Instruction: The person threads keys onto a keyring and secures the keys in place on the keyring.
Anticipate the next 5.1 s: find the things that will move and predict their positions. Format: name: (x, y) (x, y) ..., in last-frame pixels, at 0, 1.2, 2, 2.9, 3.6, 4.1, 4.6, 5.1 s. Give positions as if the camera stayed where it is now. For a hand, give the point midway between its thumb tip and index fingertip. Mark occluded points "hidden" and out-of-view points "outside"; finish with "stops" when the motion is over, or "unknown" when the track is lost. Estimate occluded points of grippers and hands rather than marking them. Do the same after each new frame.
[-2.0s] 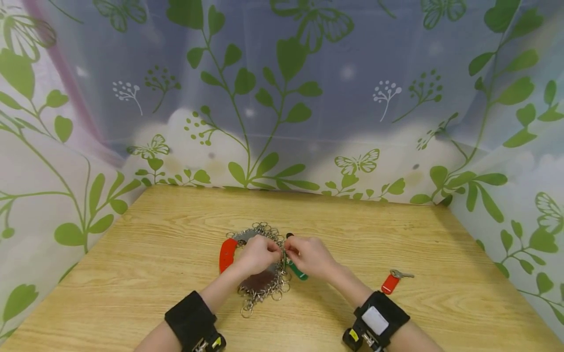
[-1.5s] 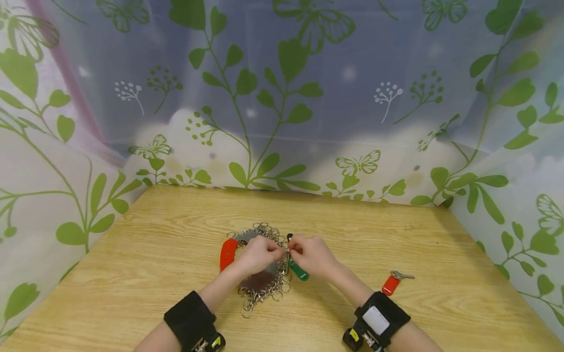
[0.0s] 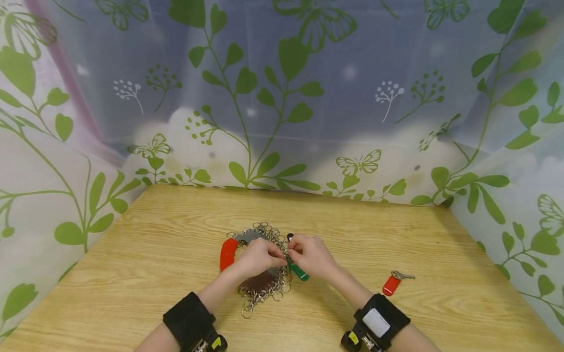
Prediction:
left hand: (286, 257) (285, 255) (285, 256) (286, 255) (287, 256) (287, 254) (286, 252) (288, 271)

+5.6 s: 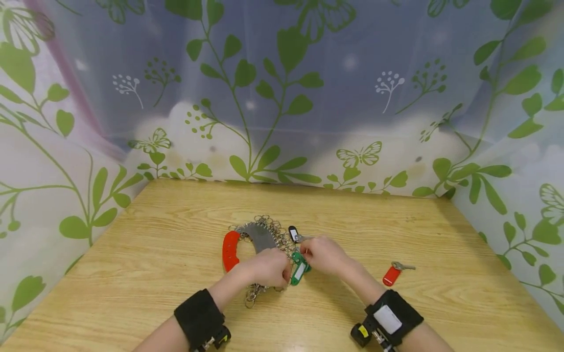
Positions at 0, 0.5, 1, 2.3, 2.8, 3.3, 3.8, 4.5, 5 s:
key with red tag: (394, 272) (394, 272) (394, 272) (393, 273) (388, 271) (380, 270) (384, 261) (372, 263) (360, 266)
left hand: (280, 277) (280, 278) (282, 278) (281, 254) (279, 256) (281, 255) stops
right hand: (302, 251) (302, 249) (303, 250) (398, 265) (393, 264) (384, 265) (385, 263) (372, 260) (361, 260)

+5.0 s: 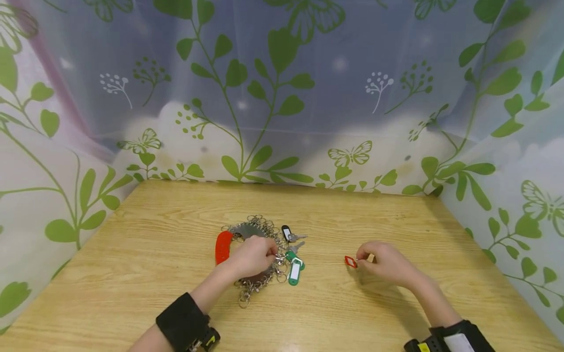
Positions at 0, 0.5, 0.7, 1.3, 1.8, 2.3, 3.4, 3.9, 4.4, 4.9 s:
key with red tag: (352, 263) (338, 263) (335, 264) (327, 272) (312, 272) (290, 270) (285, 269) (289, 267) stops
right hand: (353, 257) (339, 256) (336, 256) (329, 258) (311, 257) (290, 254) (286, 254) (291, 251) stops

